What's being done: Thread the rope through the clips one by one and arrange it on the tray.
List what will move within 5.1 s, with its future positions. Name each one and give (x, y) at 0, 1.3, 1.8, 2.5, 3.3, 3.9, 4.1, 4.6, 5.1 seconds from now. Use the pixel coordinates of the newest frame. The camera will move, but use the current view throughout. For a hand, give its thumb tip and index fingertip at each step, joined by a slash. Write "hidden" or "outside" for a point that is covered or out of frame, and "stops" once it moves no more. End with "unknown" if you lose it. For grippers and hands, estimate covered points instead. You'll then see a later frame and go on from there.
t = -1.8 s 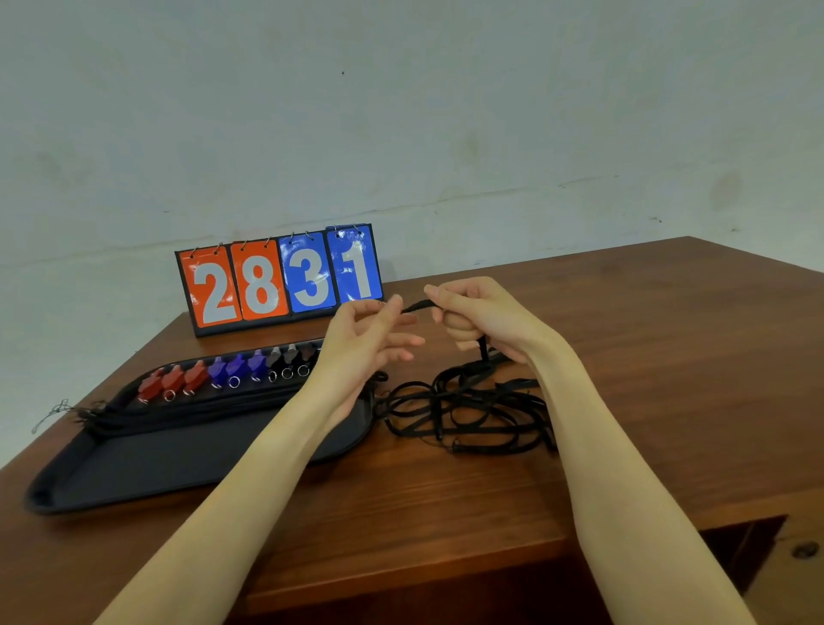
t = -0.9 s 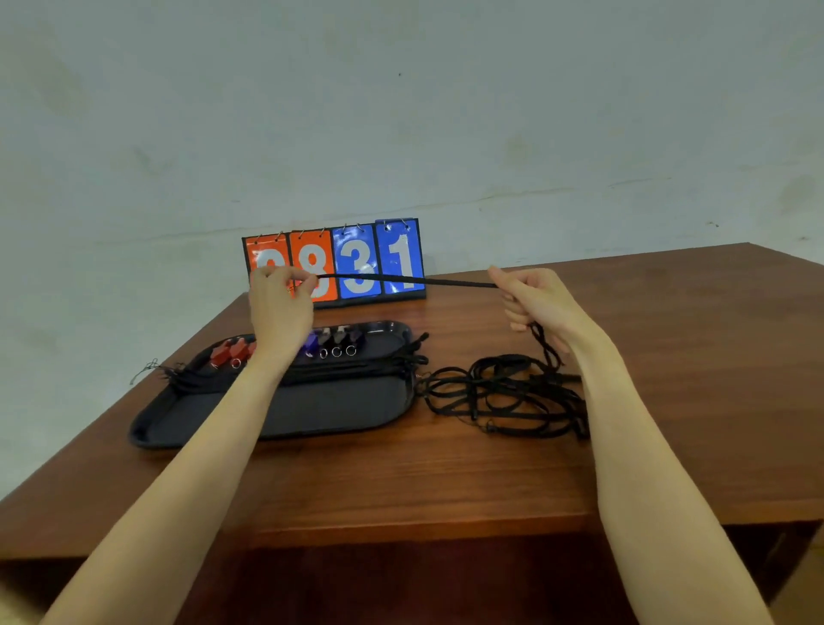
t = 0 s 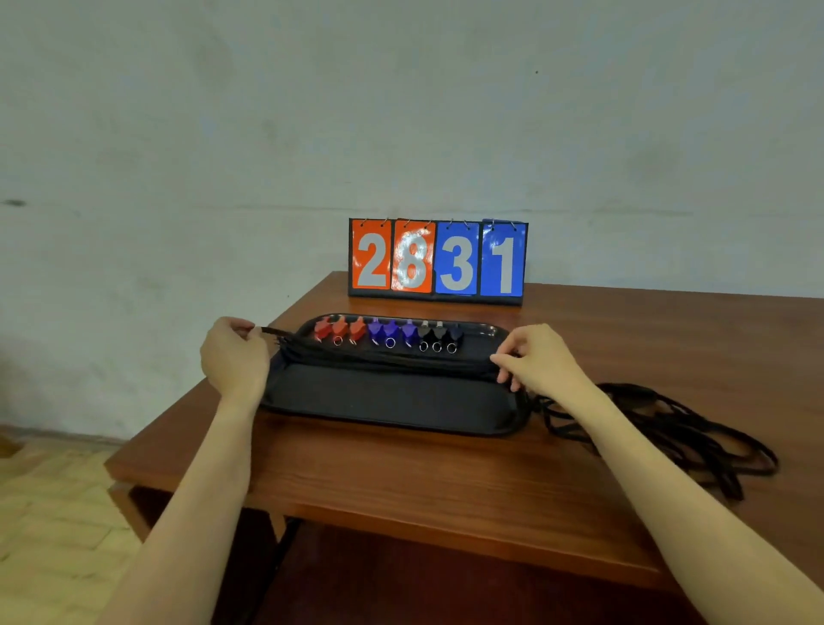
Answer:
black lanyard cord with metal clip: (384, 361) (401, 374) (401, 374) (401, 374) (401, 374) hidden hidden hidden hidden
black lanyard cord with metal clip: hidden hidden (598, 425) (620, 413) (627, 413) (576, 304) (567, 299) (551, 299) (561, 427)
left hand: (252, 327)/(250, 325) (361, 328)/(361, 315) (521, 336)/(525, 329) (569, 390)/(567, 390) (560, 352)/(564, 354) (462, 284)/(464, 280) (431, 277)/(432, 276) (385, 278)/(389, 271) (513, 303)/(523, 301)
right hand: (492, 352)/(496, 361) (540, 356)/(538, 356) (557, 410)/(547, 409) (596, 388)/(588, 388) (615, 359)/(583, 361) (628, 303)/(629, 332) (666, 287)/(657, 319) (704, 283)/(715, 336) (631, 284)/(680, 323)

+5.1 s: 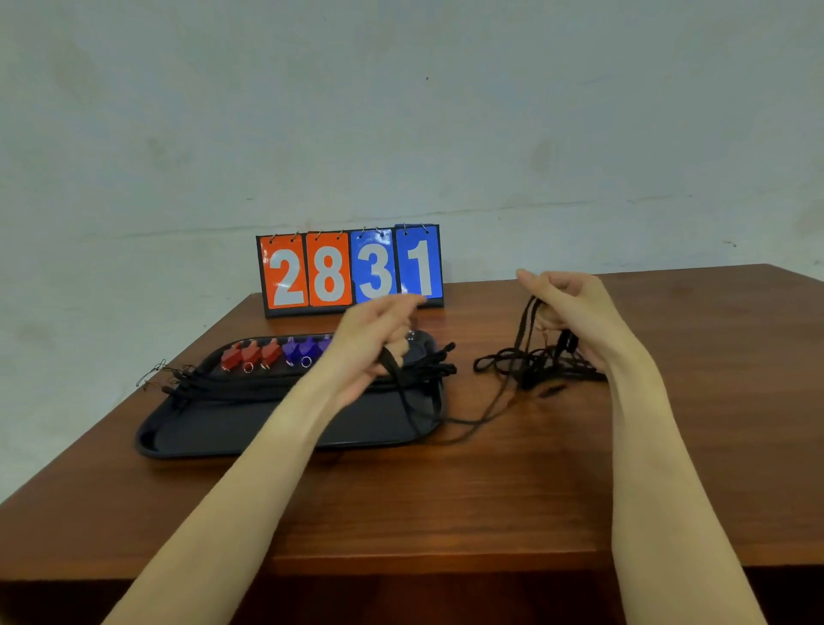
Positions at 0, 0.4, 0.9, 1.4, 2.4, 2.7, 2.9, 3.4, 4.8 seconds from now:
black lanyard cord with metal clip: (470, 423) (481, 464) (453, 425) (449, 415) (383, 327) (322, 342) (311, 357) (315, 380) (281, 403)
left hand: (410, 304)/(423, 301) (499, 362)/(516, 363) (464, 345)/(462, 364) (463, 344)/(456, 363) (244, 294)/(252, 285) (160, 343)/(162, 320) (142, 351)/(123, 350) (150, 400)/(137, 395) (378, 347)/(375, 320)
right hand: (517, 272)/(562, 304) (480, 289)/(505, 326) (541, 281)/(549, 303) (572, 287)/(583, 299) (510, 297)/(509, 300) (459, 340)/(456, 339) (437, 349)/(437, 350) (433, 359)/(435, 362) (497, 346)/(496, 345)

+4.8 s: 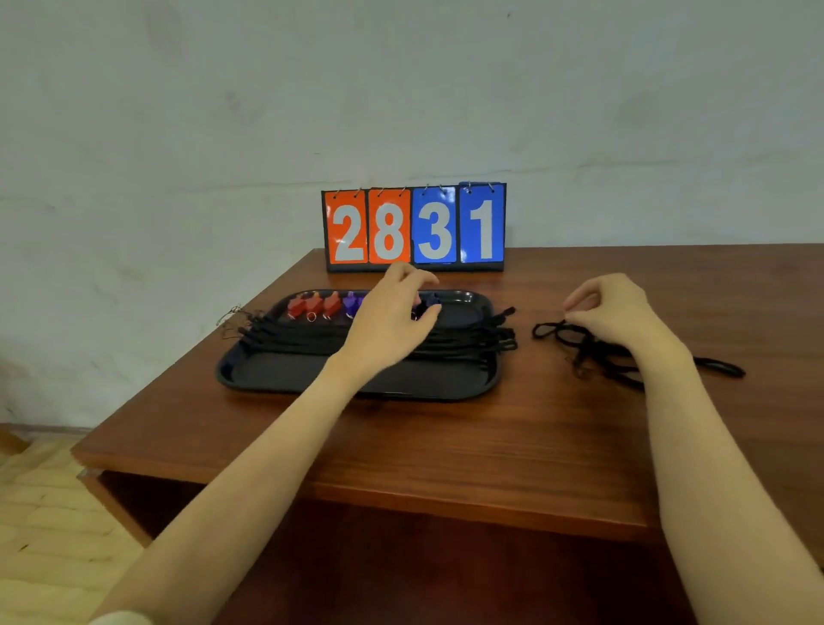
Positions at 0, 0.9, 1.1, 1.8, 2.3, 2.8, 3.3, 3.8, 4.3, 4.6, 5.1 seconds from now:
black lanyard cord with metal clip: hidden (623, 369) (609, 352) (596, 249) (550, 250) (547, 359) (578, 358) (572, 346) (553, 339) (550, 341) (540, 321)
left hand: (438, 306)/(437, 278) (571, 349)/(572, 355) (570, 316)/(569, 321) (475, 235)/(483, 226) (385, 235)/(382, 220) (505, 225)/(504, 223) (582, 281)/(592, 301) (556, 258)/(546, 281) (538, 262)/(524, 282) (537, 267)/(524, 285) (513, 254)/(499, 273)
right hand: (563, 315)/(561, 313) (598, 379)/(604, 356) (593, 368)/(606, 350) (645, 234)/(654, 281) (682, 245)/(656, 288) (631, 226)/(637, 269) (619, 222)/(612, 277) (654, 258)/(645, 296) (645, 270)/(626, 312) (595, 299)/(582, 302) (630, 266)/(625, 267)

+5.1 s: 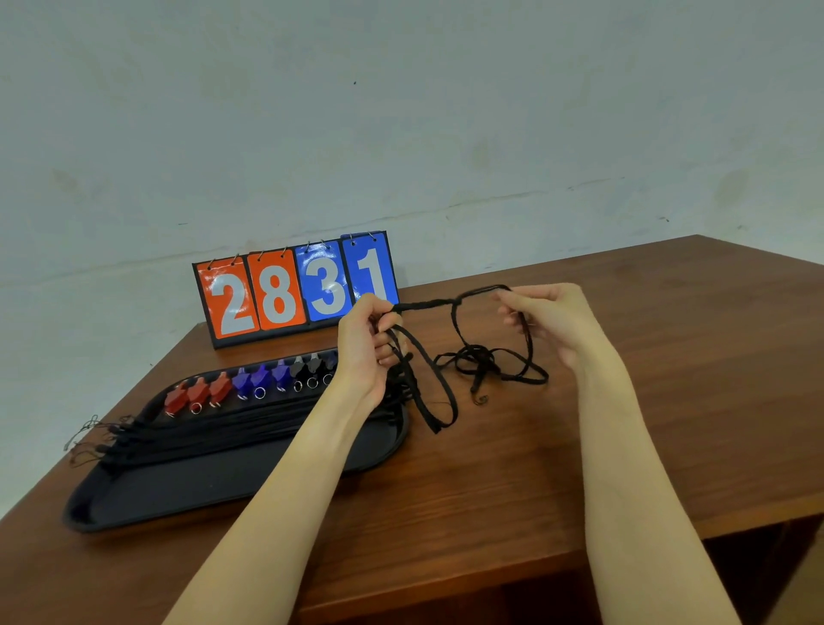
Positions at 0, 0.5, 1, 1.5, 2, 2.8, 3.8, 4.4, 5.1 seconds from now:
black lanyard cord with metal clip: (429, 367) (422, 367) (421, 371) (422, 367) (421, 373) (439, 359) (248, 386) (256, 442) (261, 448)
black lanyard cord with metal clip: (509, 341) (520, 324) (503, 367) (495, 369) (514, 382) stops
left hand: (392, 306)/(379, 330) (386, 303)/(372, 326) (388, 302)/(374, 327) (386, 300)/(373, 325) (393, 304)/(378, 329) (370, 312)/(372, 286) (54, 430)/(64, 436) (85, 467)/(97, 459) (95, 458)/(91, 447)
right hand: (498, 298)/(495, 299) (563, 313)/(560, 311) (456, 322)/(442, 316) (451, 350)/(449, 349) (436, 312)/(426, 324) (511, 282)/(495, 286) (413, 343)/(399, 347) (391, 396)/(390, 402) (382, 406)/(389, 398)

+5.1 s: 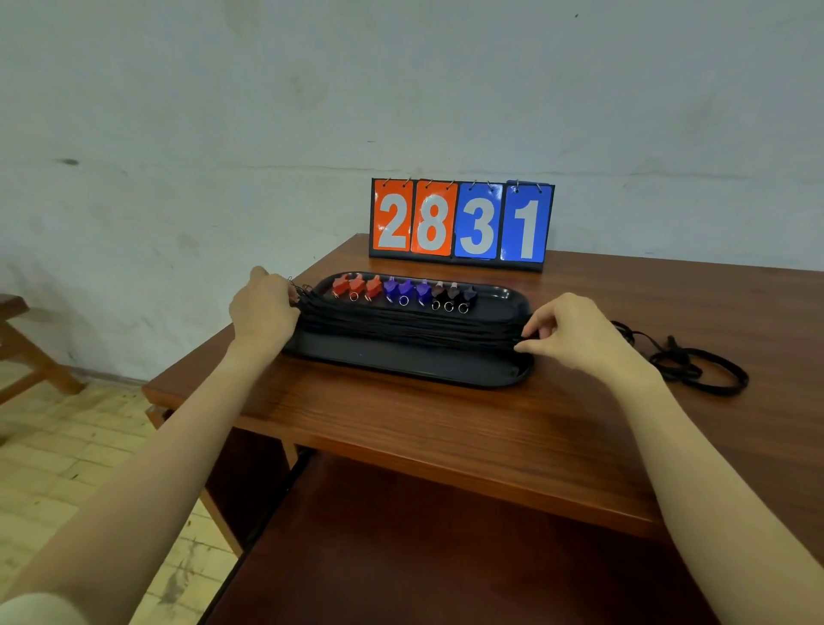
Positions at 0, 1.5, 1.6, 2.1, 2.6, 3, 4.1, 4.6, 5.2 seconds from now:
black lanyard cord with metal clip: (678, 363) (627, 322) (628, 322) (620, 325) (598, 279) (575, 252) (405, 321) (406, 341) (407, 342)
left hand: (290, 306)/(288, 298) (586, 306)/(586, 279) (592, 308)/(592, 279) (557, 282)/(565, 284) (474, 227)/(484, 230) (435, 228)/(445, 226) (281, 297)/(277, 295) (293, 311)/(290, 308) (284, 318)/(300, 299)
right hand: (513, 344)/(521, 339) (611, 301)/(608, 305) (604, 294)/(601, 295) (592, 306)/(585, 303) (616, 301)/(617, 316) (660, 249)/(644, 268) (520, 319)/(525, 322) (508, 349)/(517, 350) (508, 334)/(520, 329)

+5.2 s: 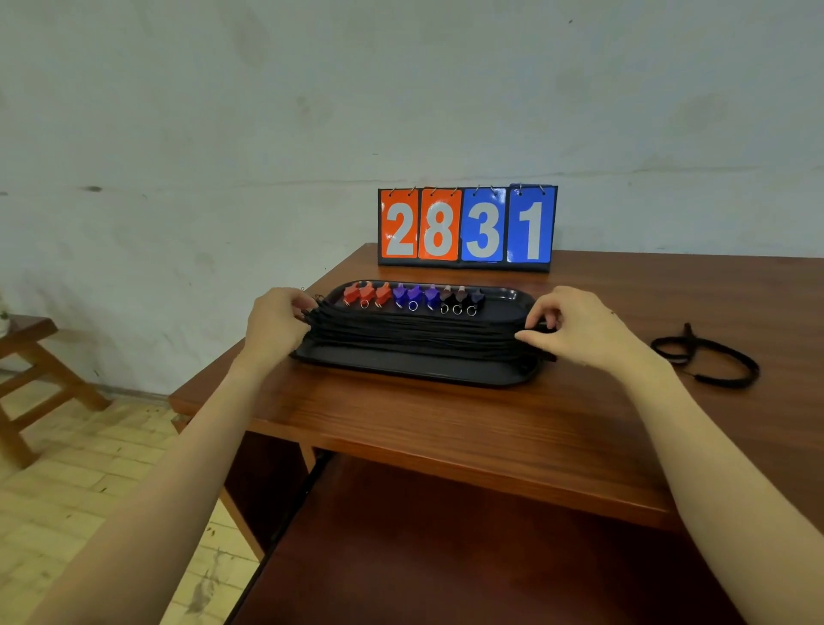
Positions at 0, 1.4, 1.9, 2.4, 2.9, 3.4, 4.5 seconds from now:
black lanyard cord with metal clip: (417, 345) (398, 350) (398, 350) (398, 350) (398, 350) hidden hidden
black lanyard cord with metal clip: (704, 356) (676, 330) (661, 327) (644, 323) (630, 320) (621, 269) (396, 338)
left hand: (298, 327)/(313, 308) (558, 300)/(564, 287) (566, 309)/(575, 297) (578, 308)/(582, 298) (581, 295)/(580, 307) (475, 227)/(482, 229) (288, 313)/(289, 312)
right hand: (515, 334)/(527, 328) (677, 308)/(677, 309) unknown

